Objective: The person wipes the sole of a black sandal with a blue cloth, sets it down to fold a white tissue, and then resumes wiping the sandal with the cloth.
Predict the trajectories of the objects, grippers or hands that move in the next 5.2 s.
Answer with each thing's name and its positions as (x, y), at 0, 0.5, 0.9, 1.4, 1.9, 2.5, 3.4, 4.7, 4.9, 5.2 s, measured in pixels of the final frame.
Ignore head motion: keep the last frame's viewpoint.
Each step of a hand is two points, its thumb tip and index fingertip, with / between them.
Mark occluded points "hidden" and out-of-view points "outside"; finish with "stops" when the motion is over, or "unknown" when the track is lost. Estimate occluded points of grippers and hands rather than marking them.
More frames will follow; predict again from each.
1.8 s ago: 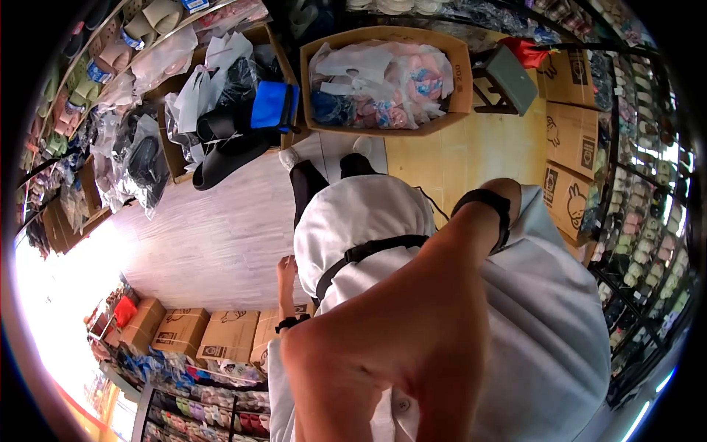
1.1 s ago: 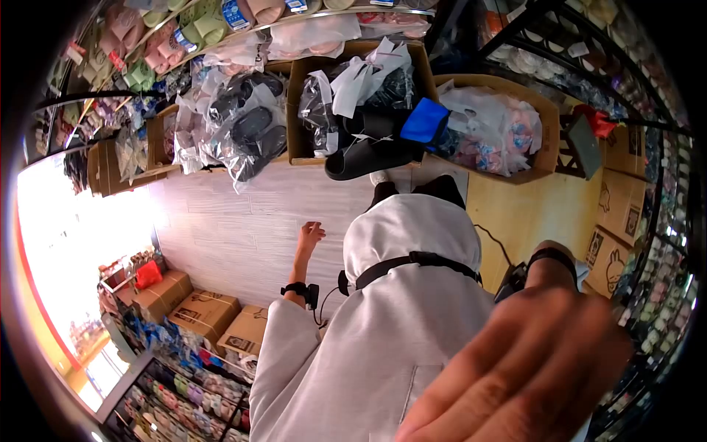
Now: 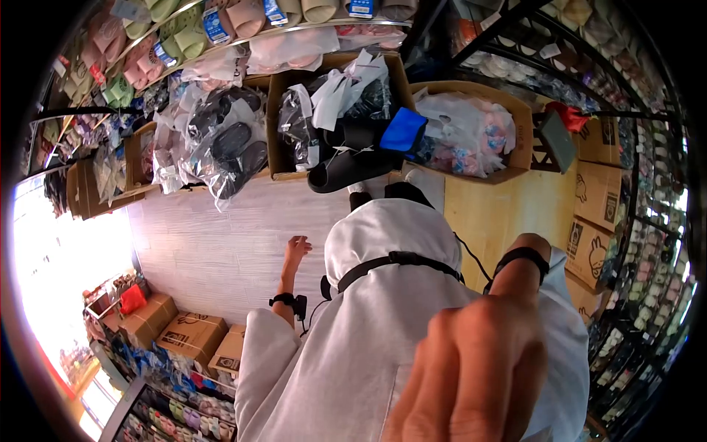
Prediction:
white tissue: (394, 273) (426, 224) (365, 231) (381, 199) (374, 210) hidden hidden (418, 189) stops
left hand: (303, 233)/(307, 235) (328, 205)/(329, 205) (348, 258)/(356, 219) (354, 201)/(353, 191) (369, 218)/(396, 187) outside (490, 431)/(501, 403) (414, 203)/(418, 176) (412, 202)/(411, 184) (397, 194)/(398, 180)
right hand: (515, 433)/outside (431, 220)/(383, 195) (373, 221)/(367, 206) (404, 200)/(392, 189) (416, 233)/(405, 225) (457, 226)/(458, 223) (412, 244)/(402, 240) (437, 198)/(456, 189) (436, 187)/(449, 168) (430, 176)/(438, 149)

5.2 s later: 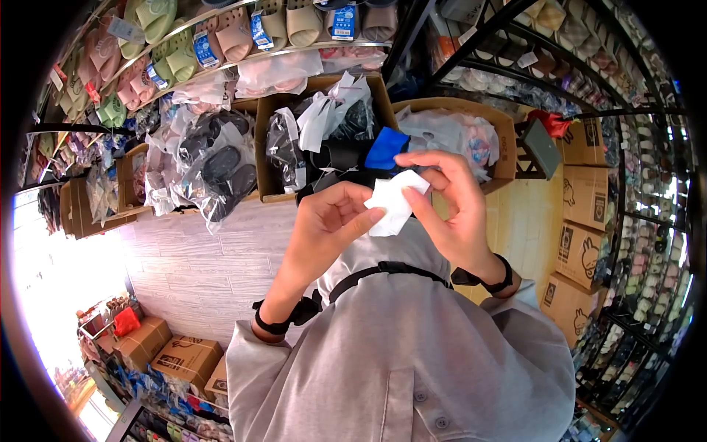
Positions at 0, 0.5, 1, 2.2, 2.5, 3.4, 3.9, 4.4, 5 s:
white tissue: (394, 201) (388, 203) (364, 216) hidden hidden hidden hidden hidden hidden
blue cloth mitt: (387, 148) (387, 148) (387, 148) (387, 148) (387, 148) (385, 147) (400, 145) (408, 154) (419, 170)
left hand: (377, 209)/(378, 196) (370, 208)/(365, 191) (382, 224)/(387, 198) (328, 264)/(332, 262) (323, 297)/(328, 286) (375, 268)/(368, 256) (373, 292)/(372, 280) (338, 259)/(344, 261) (353, 185)/(342, 187)
right hand: (407, 189)/(413, 164) (383, 213)/(388, 189) (374, 223)/(374, 201) (398, 185)/(401, 170) (404, 162)/(389, 148) (399, 156)/(381, 154) (410, 132)/(401, 133) (420, 126)/(397, 136) (434, 139)/(414, 148)

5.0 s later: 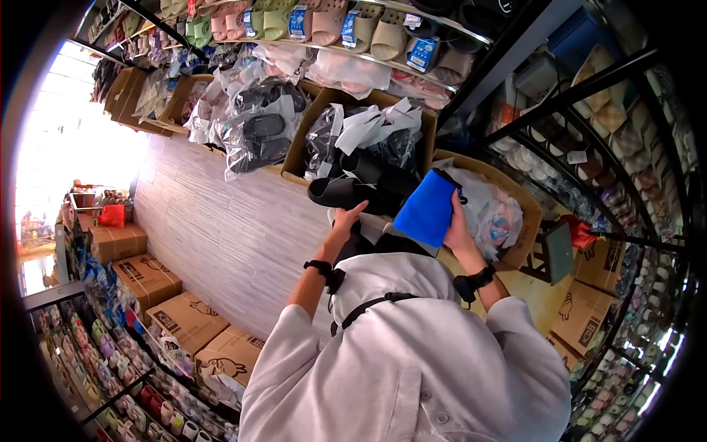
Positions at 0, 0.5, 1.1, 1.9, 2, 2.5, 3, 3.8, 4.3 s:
blue cloth mitt: (426, 209) (433, 217) (440, 189) (456, 194) (467, 185) (423, 220) (418, 236) (473, 198) (466, 199)
black slide sandal: (351, 194) (344, 194) (388, 168) (395, 174) (392, 167) (398, 147) (394, 152) (374, 153) (314, 161)
black slide sandal: (378, 173) (384, 183) (380, 171) (372, 148) (365, 140) hidden hidden hidden (392, 174)
left hand: (365, 199)/(356, 198) (342, 201)/(337, 191) (389, 211)/(378, 174) (367, 172)/(398, 190) (359, 170)/(392, 182) (362, 184)/(365, 167) (346, 185)/(358, 164) (329, 177)/(360, 164) (333, 176)/(368, 170)
right hand: (453, 188)/(432, 188) (453, 194)/(435, 196) (449, 152)/(426, 147) (478, 151)/(446, 133) (500, 151)/(460, 116) (391, 258)/(372, 258) (389, 286)/(367, 284) (480, 197)/(487, 164) (470, 197)/(475, 166)

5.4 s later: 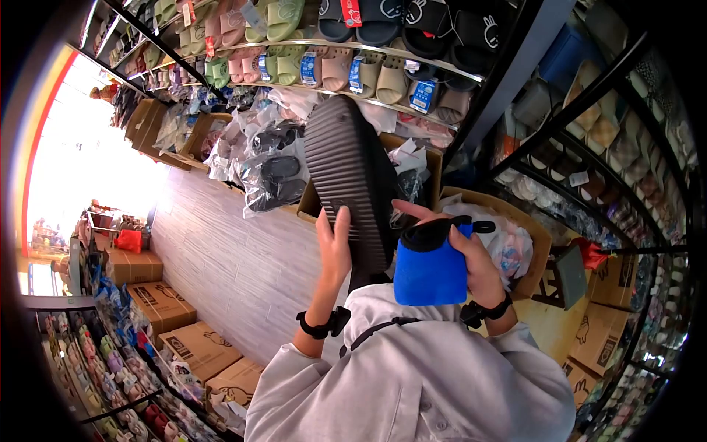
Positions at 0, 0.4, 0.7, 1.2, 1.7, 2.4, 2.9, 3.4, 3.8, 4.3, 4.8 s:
blue cloth mitt: (432, 265) (454, 240) (489, 199) (484, 240) (485, 242) (484, 231) (484, 257) (401, 238) (264, 164) (127, 244) (109, 270)
black slide sandal: (351, 182) (400, 187) (428, 171) (447, 194) (448, 196) (443, 187) (438, 202) (309, 210) (211, 231) (176, 244) (151, 280)
black slide sandal: hidden hidden hidden (396, 196) (407, 219) (386, 204) (312, 228) (238, 253) (189, 271) (178, 291) (160, 329)
left hand: (340, 206)/(343, 195) (377, 225)/(352, 194) (421, 291)/(407, 265) (512, 348)/(487, 332) (501, 339)/(479, 328) (506, 330)/(490, 319) (362, 205)/(368, 212) (289, 201)/(330, 174) (191, 249)/(215, 206) (171, 291)/(179, 250) (148, 323)/(156, 277)
right hand: (457, 223)/(418, 224) (461, 186)/(446, 181) (496, 212)/(488, 225) (549, 280)/(542, 299) (543, 263)/(537, 276) (508, 221)/(500, 218) (496, 207)/(479, 198) (390, 196)/(373, 190) (261, 165)/(262, 150) (142, 268)/(125, 267) (129, 295)/(114, 295)

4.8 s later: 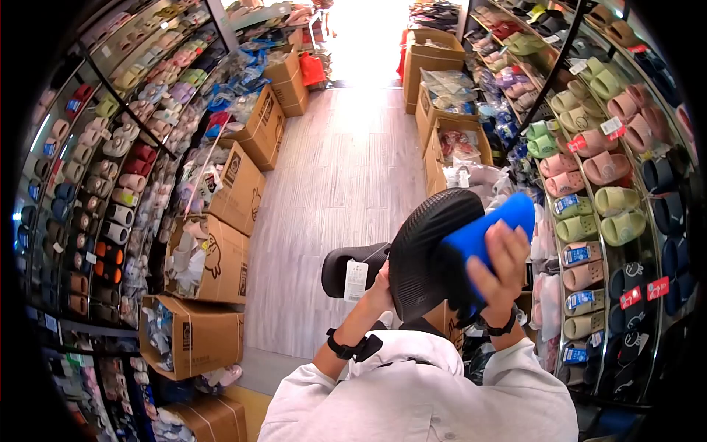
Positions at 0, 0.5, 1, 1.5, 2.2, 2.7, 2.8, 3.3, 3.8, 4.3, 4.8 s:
blue cloth mitt: (486, 243) (529, 266) (569, 285) (584, 287) (569, 277) (558, 286) (541, 302) (535, 315) (543, 305) (556, 306) (573, 304)
black slide sandal: (429, 251) (445, 269) (494, 281) (526, 282) (524, 278) (518, 271) (516, 267) (523, 283) (517, 287) (530, 292) (528, 300)
black slide sandal: (353, 271) (389, 276) hidden hidden (485, 278) (485, 280) (485, 281) (485, 283) (500, 276) (513, 269) (504, 279)
left hand: (368, 264)/(414, 236) (375, 294)/(435, 264) (477, 305)/(475, 268) (515, 306)/(511, 262) (519, 302)/(500, 251) (509, 301)/(491, 253) (505, 300)/(487, 262) (520, 324)/(498, 253) (511, 328)/(493, 254) (523, 331)/(509, 252) (517, 341)/(508, 262)
right hand: (449, 277)/(453, 263) (500, 297)/(512, 290) (549, 314)/(562, 300) (564, 311)/(579, 300) (547, 303)/(557, 284) (533, 314)/(545, 307) (519, 329)/(522, 336) (513, 342)/(517, 356) (519, 328)/(534, 334) (530, 327)/(549, 330) (542, 321)/(577, 307)

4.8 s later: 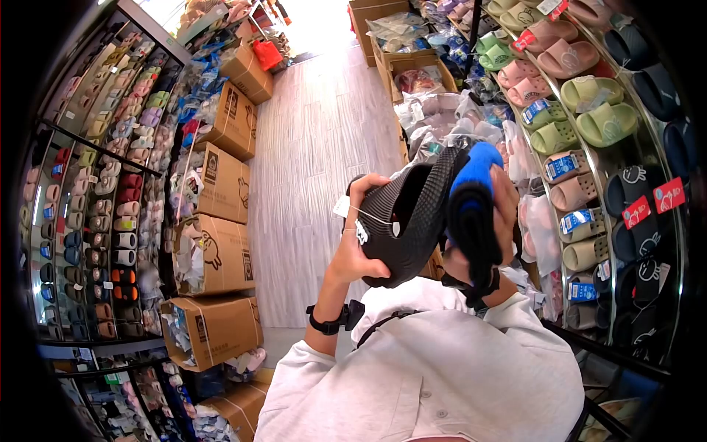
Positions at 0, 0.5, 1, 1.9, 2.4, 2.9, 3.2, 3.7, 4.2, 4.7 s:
blue cloth mitt: (475, 215) (462, 230) (436, 255) (421, 247) (468, 213) (502, 135) (448, 114) (430, 104) (400, 106) (336, 127)
black slide sandal: (411, 219) (413, 216) (413, 208) (392, 203) (416, 184) (452, 156) (464, 118) (461, 98) (448, 90) (387, 98)
black slide sandal: (356, 194) (357, 198) (358, 202) (361, 190) hidden hidden hidden hidden (421, 66) hidden
left hand: (386, 275)/(381, 174) (405, 267)/(387, 176) (408, 261)/(385, 179) (375, 263)/(373, 197) (391, 244)/(401, 188) (429, 173)/(441, 141) (438, 122)/(455, 117) (422, 74)/(451, 116) (405, 73)/(444, 102) (331, 86)/(385, 127)
right hand: (429, 246)/(472, 217) (423, 275)/(445, 267) (411, 284)/(409, 296) (407, 275)/(397, 287) (451, 239)/(444, 233) (475, 154)/(485, 131) (417, 126)/(413, 106) (397, 103)/(399, 89) (368, 109)/(368, 92) (309, 133)/(310, 113)

